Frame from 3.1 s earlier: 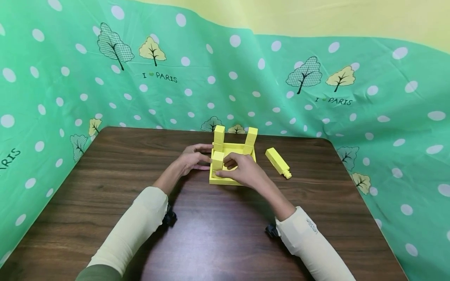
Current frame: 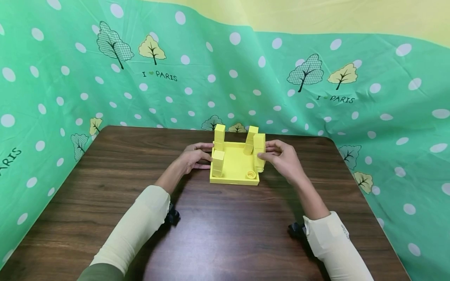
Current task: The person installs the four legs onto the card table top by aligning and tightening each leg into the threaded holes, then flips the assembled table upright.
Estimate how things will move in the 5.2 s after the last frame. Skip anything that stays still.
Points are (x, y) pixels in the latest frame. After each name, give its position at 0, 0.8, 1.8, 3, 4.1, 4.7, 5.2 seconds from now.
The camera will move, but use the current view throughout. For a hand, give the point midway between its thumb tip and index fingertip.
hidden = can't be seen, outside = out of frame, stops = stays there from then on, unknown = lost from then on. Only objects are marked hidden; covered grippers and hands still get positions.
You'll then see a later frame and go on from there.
yellow table leg: (259, 153) (255, 158) (256, 163) stops
right hand: (267, 150) (263, 158) (264, 164) (259, 165) (262, 168) stops

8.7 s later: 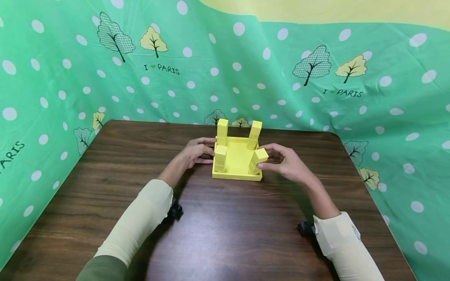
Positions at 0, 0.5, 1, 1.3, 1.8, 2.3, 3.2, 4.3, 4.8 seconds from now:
left hand: (222, 147) (222, 147) (223, 147) (223, 145) (223, 145) (223, 146) (222, 149) (222, 168) (221, 169)
right hand: (266, 159) (265, 158) (267, 163) (268, 164) (268, 164) (268, 164) (263, 165) (263, 175) (263, 177)

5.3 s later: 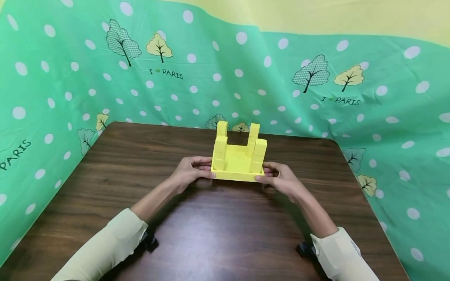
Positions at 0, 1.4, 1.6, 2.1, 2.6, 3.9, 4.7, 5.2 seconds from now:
yellow table leg: (258, 155) (259, 135) (259, 133) (257, 131) stops
left hand: (220, 168) (221, 153) (221, 152) (220, 148) (219, 148) (219, 144) (218, 142) (214, 144)
right hand: (265, 171) (269, 160) (270, 159) (270, 157) (269, 157) (270, 147) (271, 146) (276, 155)

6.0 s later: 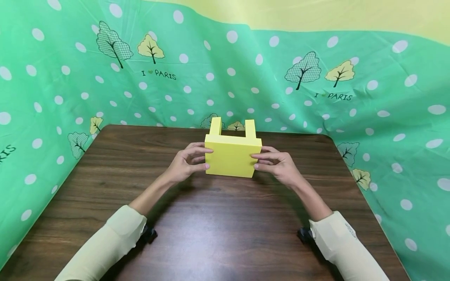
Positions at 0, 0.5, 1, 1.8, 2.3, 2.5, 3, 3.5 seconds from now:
left hand: (216, 159) (217, 159) (218, 156) (216, 143) (217, 139) stops
right hand: (261, 161) (260, 162) (262, 158) (265, 142) (264, 139) (263, 138) (260, 139) (260, 139)

